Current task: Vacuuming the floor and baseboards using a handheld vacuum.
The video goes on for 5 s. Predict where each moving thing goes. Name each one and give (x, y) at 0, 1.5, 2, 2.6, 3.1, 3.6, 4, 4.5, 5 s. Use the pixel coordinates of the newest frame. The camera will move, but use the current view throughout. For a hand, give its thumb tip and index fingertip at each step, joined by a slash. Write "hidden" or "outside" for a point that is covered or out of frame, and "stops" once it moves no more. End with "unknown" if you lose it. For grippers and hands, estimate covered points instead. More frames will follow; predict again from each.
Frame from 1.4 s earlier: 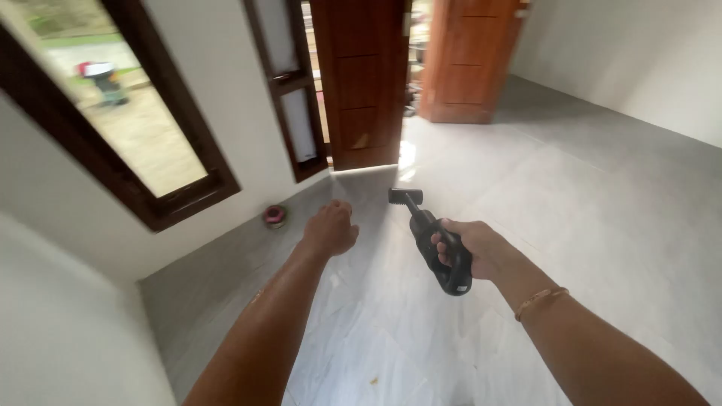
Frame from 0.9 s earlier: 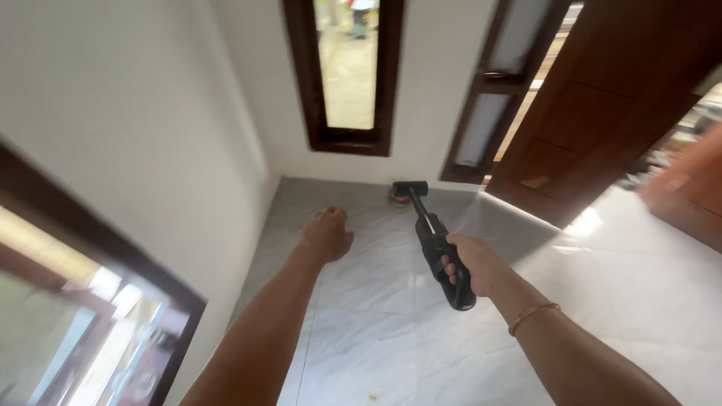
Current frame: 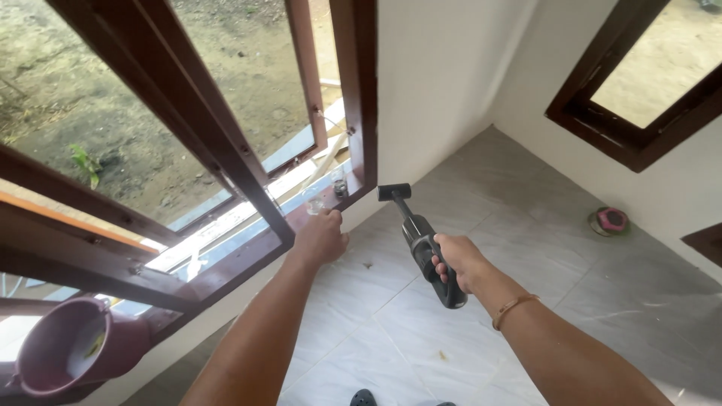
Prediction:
black handheld vacuum: (422, 244) (404, 270) (387, 284) (387, 285) (380, 300) (400, 277) (359, 308) (404, 266) (353, 292)
left hand: (345, 235)/(336, 224) (379, 301)/(369, 297) (376, 318)/(368, 316) (379, 319)/(373, 315) (379, 320)/(373, 316) (377, 317)/(370, 314) (371, 320)/(366, 316) (367, 320)/(361, 316) (359, 312)/(350, 303)
right hand: (438, 237)/(434, 253) (412, 270)/(412, 277) (394, 286)/(394, 293) (396, 288)/(398, 298) (390, 302)/(391, 310) (405, 280)/(406, 288) (371, 311)/(374, 320) (406, 268)/(407, 278) (361, 292)/(364, 301)

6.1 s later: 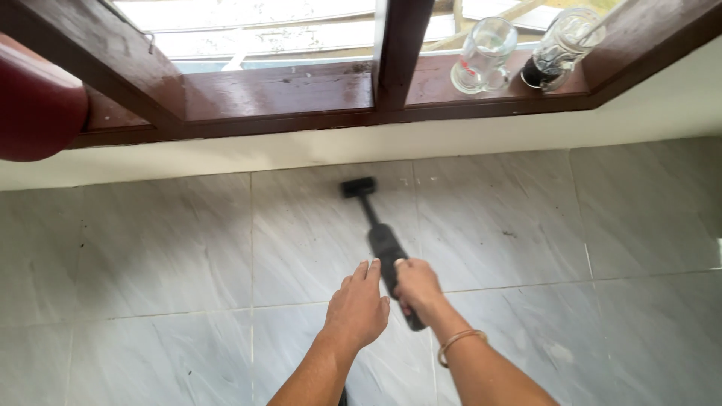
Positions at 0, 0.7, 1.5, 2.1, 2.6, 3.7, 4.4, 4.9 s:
black handheld vacuum: (386, 249) (395, 232) (339, 318) (281, 250) (276, 334) (265, 356) (227, 269) (232, 346)
left hand: (383, 302)/(372, 262) (300, 291)/(302, 249) (286, 322)/(282, 277) (233, 339)/(238, 293) (217, 347)/(223, 298) (192, 330)/(199, 284) (154, 338)/(162, 293) (135, 336)/(148, 287)
right hand: (399, 260)/(395, 276) (401, 244)/(395, 258) (349, 341)/(354, 351) (289, 260)/(286, 276) (285, 357)/(282, 376) (271, 384)/(272, 402) (239, 278)/(234, 294) (238, 372)/(234, 394)

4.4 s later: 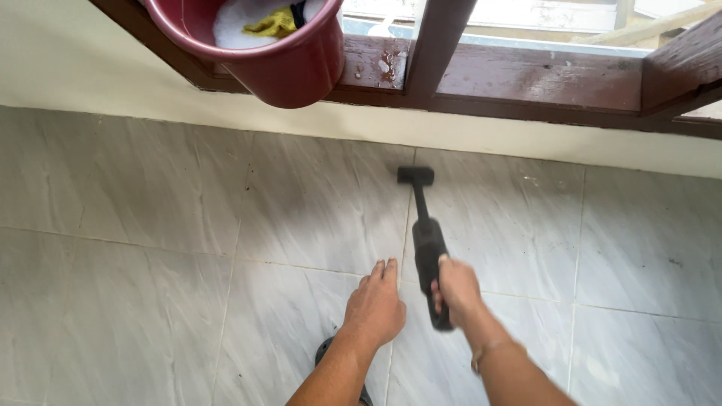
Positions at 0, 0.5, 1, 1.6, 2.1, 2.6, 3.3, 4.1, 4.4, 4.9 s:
black handheld vacuum: (429, 245) (409, 317) (402, 220) (386, 310) (397, 239) (413, 247) (318, 245) (270, 252) (335, 251) (365, 269)
left hand: (391, 302)/(388, 259) (377, 297)/(379, 251) (364, 297)/(365, 253) (349, 304)/(354, 259) (357, 312)/(358, 268) (326, 302)/(331, 257) (247, 301)/(257, 261) (261, 284)/(260, 252) (262, 296)/(268, 253) (279, 289)/(289, 248)
right hand: (443, 257)/(435, 271) (420, 343)/(413, 362) (416, 227)/(407, 239) (394, 335)/(390, 355) (409, 253)/(403, 270) (422, 261)/(411, 272) (326, 260)/(325, 278) (282, 278)/(281, 296) (340, 271)/(341, 288) (367, 290)/(360, 304)

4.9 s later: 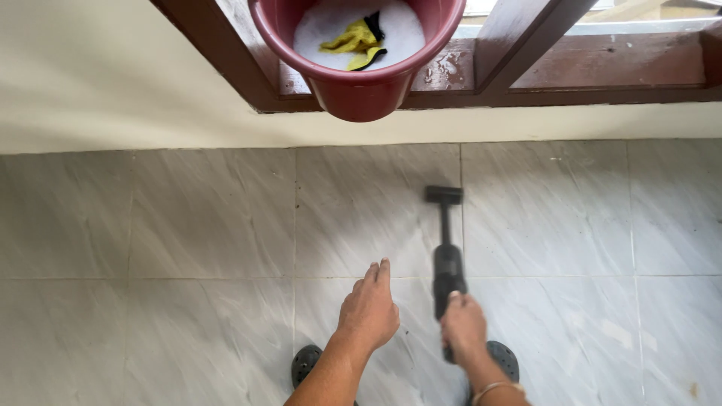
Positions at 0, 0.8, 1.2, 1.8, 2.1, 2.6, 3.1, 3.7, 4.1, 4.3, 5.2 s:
black handheld vacuum: (448, 272) (435, 284) (593, 327) outside outside outside outside outside outside outside outside
left hand: (384, 305)/(381, 262) (348, 308)/(343, 259) (476, 330)/(486, 277) outside outside outside outside outside outside outside outside
right hand: (456, 292)/(449, 308) (444, 297)/(441, 317) (613, 344)/(585, 359) outside outside outside outside outside outside outside outside

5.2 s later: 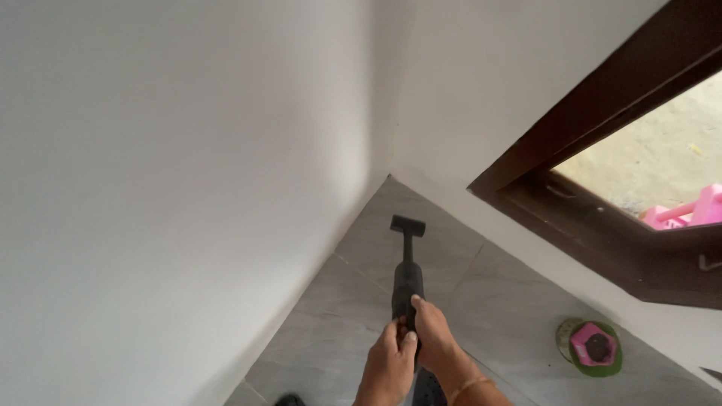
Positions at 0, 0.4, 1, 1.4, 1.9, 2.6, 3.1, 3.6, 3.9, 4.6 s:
black handheld vacuum: (407, 286) (387, 239) (359, 269) (344, 291) (377, 260) (389, 268) (373, 306) (391, 278) (409, 255) (410, 305)
left hand: (411, 332)/(399, 324) (385, 283)/(379, 257) (351, 273)/(342, 267) (349, 281)/(342, 278) (350, 284)/(341, 277) (354, 288)/(345, 283) (371, 300)/(360, 291) (383, 299)/(373, 289) (391, 293)/(379, 283) (391, 298)/(377, 286)
right hand: (417, 297)/(403, 312) (395, 248)/(385, 257) (354, 289)/(348, 299) (351, 317)/(342, 311) (383, 272)/(373, 282) (395, 278)/(386, 291) (361, 333)/(360, 341) (391, 292)/(385, 307) (414, 263)/(409, 271) (420, 323)/(419, 335)

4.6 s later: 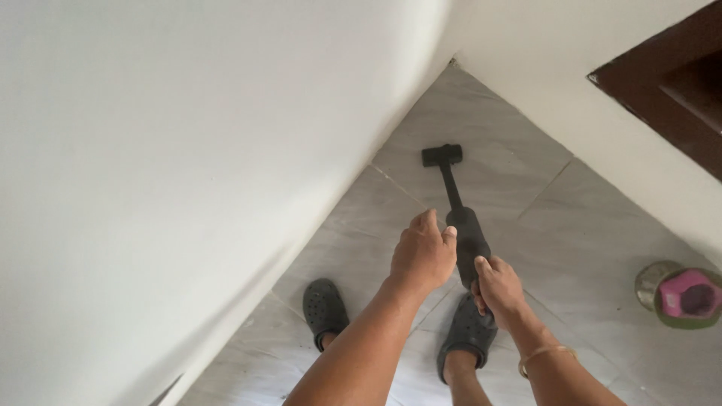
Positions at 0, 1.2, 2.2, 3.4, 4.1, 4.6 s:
black handheld vacuum: (467, 235) (460, 250) (402, 284) (371, 317) (418, 271) (381, 327)
left hand: (451, 229)/(430, 211) (437, 344)/(402, 315) (416, 384)/(386, 365) (407, 403)/(378, 379) outside/(379, 389) outside/(376, 400)
right hand: (479, 258)/(475, 272) (481, 247)/(476, 257) (421, 287)/(422, 300) (389, 325)/(396, 338) (434, 275)/(442, 282) (399, 332)/(407, 346)

